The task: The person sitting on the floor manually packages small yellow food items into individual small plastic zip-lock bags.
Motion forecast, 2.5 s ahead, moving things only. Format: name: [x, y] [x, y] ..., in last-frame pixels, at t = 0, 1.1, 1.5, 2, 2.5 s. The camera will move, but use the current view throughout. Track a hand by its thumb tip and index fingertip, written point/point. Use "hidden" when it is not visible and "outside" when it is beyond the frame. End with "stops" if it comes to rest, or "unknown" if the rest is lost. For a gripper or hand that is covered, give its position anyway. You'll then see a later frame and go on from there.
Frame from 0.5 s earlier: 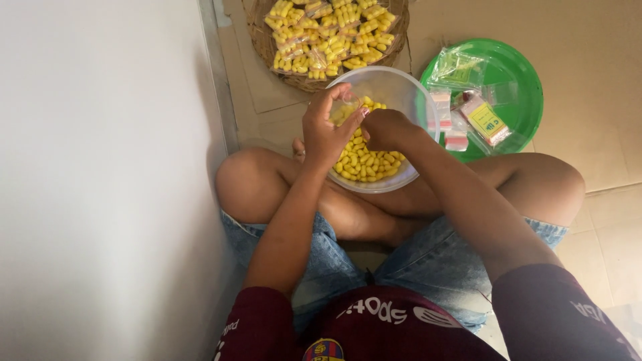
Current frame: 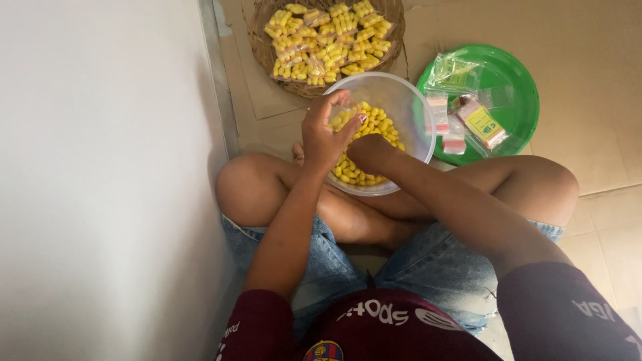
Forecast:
small clear zip-lock bag with yellow snacks: [347, 113] [356, 111] [363, 112] [361, 114] [358, 113]
left hand: [365, 118]/[347, 94] [368, 123]/[359, 97] [348, 111]/[349, 99] [351, 113]/[348, 107] [346, 112]/[339, 103]
right hand: [366, 160]/[364, 159] [359, 126]/[357, 112] [381, 113]/[375, 110] [368, 127]/[363, 120] [360, 131]/[360, 119]

